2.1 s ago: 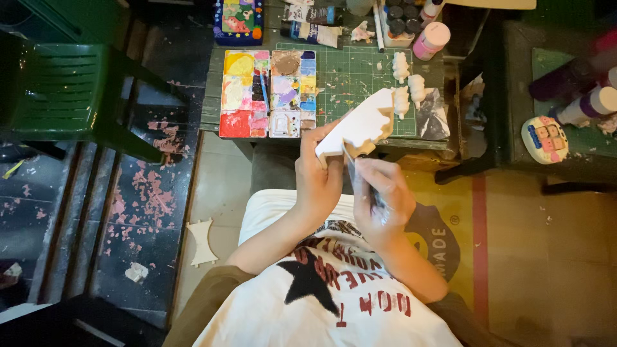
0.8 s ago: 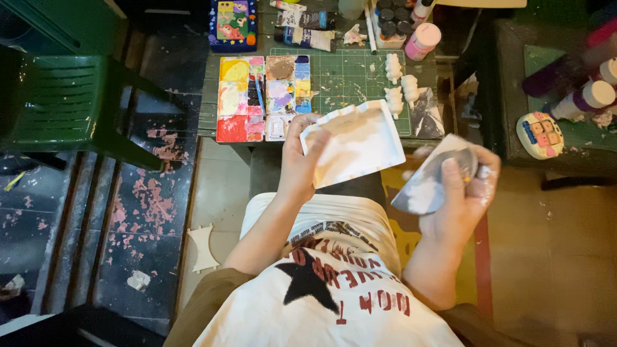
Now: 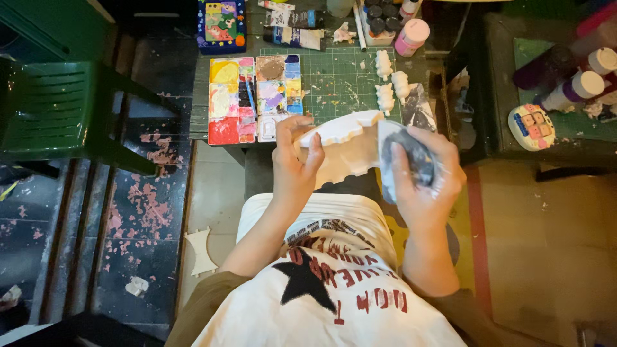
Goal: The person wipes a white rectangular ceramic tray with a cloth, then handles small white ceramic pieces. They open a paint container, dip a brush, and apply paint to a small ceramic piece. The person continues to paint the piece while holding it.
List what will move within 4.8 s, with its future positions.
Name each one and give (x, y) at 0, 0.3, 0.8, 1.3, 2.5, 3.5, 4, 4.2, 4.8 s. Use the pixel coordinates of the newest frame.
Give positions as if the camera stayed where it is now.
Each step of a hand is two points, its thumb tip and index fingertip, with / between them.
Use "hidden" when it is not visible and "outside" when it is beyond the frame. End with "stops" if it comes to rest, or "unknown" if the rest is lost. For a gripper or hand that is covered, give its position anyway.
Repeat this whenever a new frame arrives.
white rectangular ceramic tray: (342, 147) (339, 145) (338, 143) (337, 140) (338, 153) (341, 125) (323, 130) (313, 120) (305, 124)
folded grey sandpaper sheet: (405, 160) (389, 156) (385, 147) (379, 137) (427, 131) (381, 177) (359, 191) (416, 175) (408, 163)
left hand: (317, 137)/(305, 120) (313, 137)/(303, 123) (312, 136)/(298, 124) (318, 138)/(302, 127) (303, 134)/(296, 116) (284, 85)/(325, 90) (267, 110)/(325, 76) (252, 99)/(314, 58) (238, 124)/(330, 83)
right hand: (396, 148)/(418, 131) (376, 140)/(387, 125) (379, 133)/(390, 121) (370, 126)/(379, 111) (409, 119)/(424, 100) (365, 178)/(377, 176) (349, 187)/(360, 186) (408, 171)/(419, 164) (371, 178)/(373, 166)

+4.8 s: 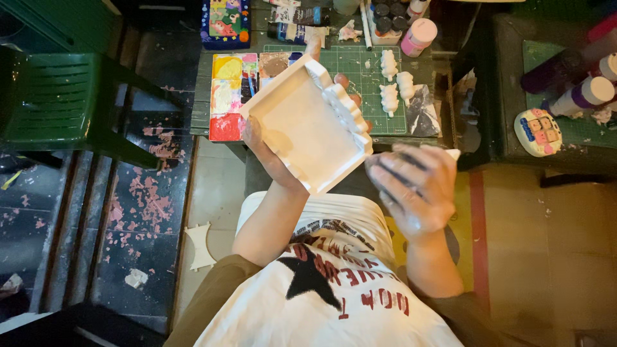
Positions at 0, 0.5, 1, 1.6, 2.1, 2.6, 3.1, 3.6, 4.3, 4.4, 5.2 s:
white rectangular ceramic tray: (307, 123) (307, 122) (306, 123) (302, 123) (302, 121) (312, 123) (322, 117) (326, 124) stops
folded grey sandpaper sheet: (410, 166) (406, 163) (400, 166) (400, 164) (420, 151) (389, 166) (397, 162) (379, 151) (374, 152) (380, 148) (411, 154)
left hand: (239, 122)/(333, 82) (240, 118)/(318, 72) (241, 109)/(323, 80) (238, 116)/(324, 79) (237, 106)/(314, 57) (262, 88)/(339, 68) (269, 102)/(337, 85) (273, 112)/(335, 88) (268, 114)/(325, 85) (268, 114)/(329, 85) (287, 128)/(317, 90)
right hand: (372, 179)/(374, 168) (370, 181)/(370, 167) (369, 178)/(369, 167) (366, 180)/(364, 166) (384, 166)/(384, 154) (376, 170)/(378, 162) (386, 149)/(388, 139) (375, 154)/(372, 138) (361, 150)/(358, 141) (363, 151)/(362, 139) (415, 146)/(423, 133)

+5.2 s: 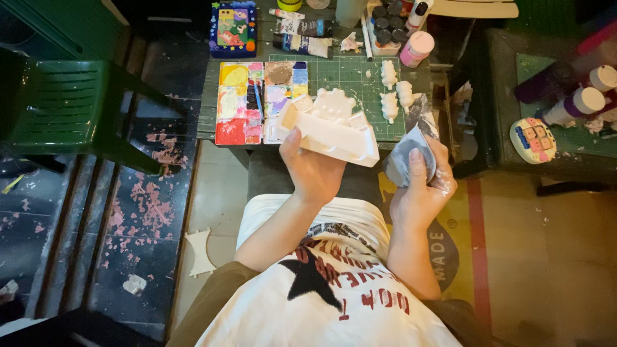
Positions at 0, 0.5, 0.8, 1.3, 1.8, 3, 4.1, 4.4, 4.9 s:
white rectangular ceramic tray: (329, 127) (326, 121) (327, 128) (360, 119) (360, 120) (358, 116) (363, 124) stops
folded grey sandpaper sheet: (411, 159) (413, 166) (396, 183) (407, 178) (405, 176) (405, 177) (418, 144) (414, 145) (388, 160)
left hand: (291, 132)/(320, 98) (295, 153)/(313, 116) (316, 180)/(310, 106) (345, 170)/(315, 86) (326, 137)/(327, 89) (320, 124)/(347, 121) (318, 130)/(371, 160) (330, 131)/(380, 154) (332, 130)/(373, 141)
right hand: (414, 152)/(422, 139) (414, 161)/(422, 150) (415, 175)/(417, 164) (428, 174)/(430, 162) (422, 172)/(429, 161) (416, 172)/(421, 159) (409, 144)/(406, 132) (408, 140)/(406, 125) (378, 177)/(374, 164)

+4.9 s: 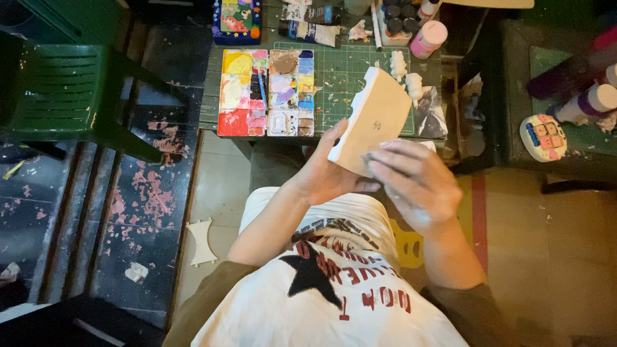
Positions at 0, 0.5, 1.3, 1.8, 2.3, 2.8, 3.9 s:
white rectangular ceramic tray: (372, 121) (379, 117) (371, 112) (369, 112) (365, 109) (363, 110) (359, 121)
folded grey sandpaper sheet: (395, 156) (388, 154) (386, 152) (389, 152) (389, 154) (412, 153) (436, 123)
left hand: (337, 123)/(379, 135) (338, 122)/(384, 126) (330, 118)/(374, 117) (327, 119)/(371, 116) (324, 112)/(371, 110) (318, 108)/(377, 103) (314, 120)/(366, 114)
right hand: (384, 173)/(380, 159) (362, 181)/(350, 167) (363, 166)/(355, 151) (365, 165)/(355, 152) (374, 157)/(370, 147) (372, 182)/(366, 174) (398, 142)/(392, 132)

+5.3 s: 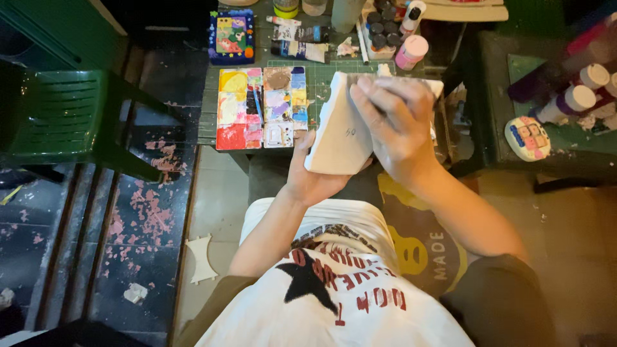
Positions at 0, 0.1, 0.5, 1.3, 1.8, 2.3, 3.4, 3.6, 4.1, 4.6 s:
white rectangular ceramic tray: (345, 125) (343, 124) (347, 124) (346, 120) (340, 114) (338, 112) (343, 119) (344, 114) stops
folded grey sandpaper sheet: (400, 92) (382, 109) (419, 108) (386, 144) (381, 155) (394, 150) (467, 179) (472, 176) (402, 143) (287, 62)
left hand: (308, 132)/(350, 118) (306, 131)/(345, 114) (305, 130)/(350, 117) (306, 127)/(353, 116) (301, 119)/(351, 106) (300, 118)/(351, 102) (330, 147)/(334, 91) (331, 144)/(341, 90) (360, 166)/(357, 136) (283, 95)/(275, 78)
right hand: (356, 141)/(347, 113) (349, 148)/(339, 125) (369, 148)/(362, 132) (363, 157)/(360, 148) (360, 171)/(350, 158) (364, 181)/(350, 166) (480, 175)/(488, 162) (492, 172)/(503, 158) (420, 136)/(427, 125) (360, 162)/(373, 134)

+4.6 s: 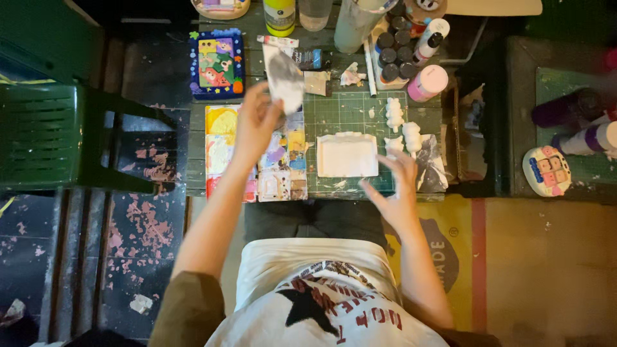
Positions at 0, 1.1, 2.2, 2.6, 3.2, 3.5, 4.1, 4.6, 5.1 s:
white rectangular ceramic tray: (347, 154) (343, 137) stops
folded grey sandpaper sheet: (283, 77) (276, 57) stops
small white ceramic figurine: (393, 146) (393, 146) (370, 169) (351, 175) (354, 163) (344, 164) (337, 174) (340, 170) (329, 141)
left hand: (280, 105)/(270, 84) (321, 170)/(319, 124) (354, 181)/(349, 145) (345, 161)/(357, 149) (352, 188)/(348, 148) (336, 171)/(349, 152) (325, 177)/(334, 163) (303, 171)/(302, 153) (306, 169)/(308, 153)
right hand: (363, 183)/(378, 157) (353, 165)/(352, 157) (385, 181)/(377, 177) (374, 186)/(354, 186) (361, 189)/(360, 180) (345, 190)/(359, 172) (342, 201)/(338, 198) (345, 195)/(342, 198) (335, 165)/(332, 173)

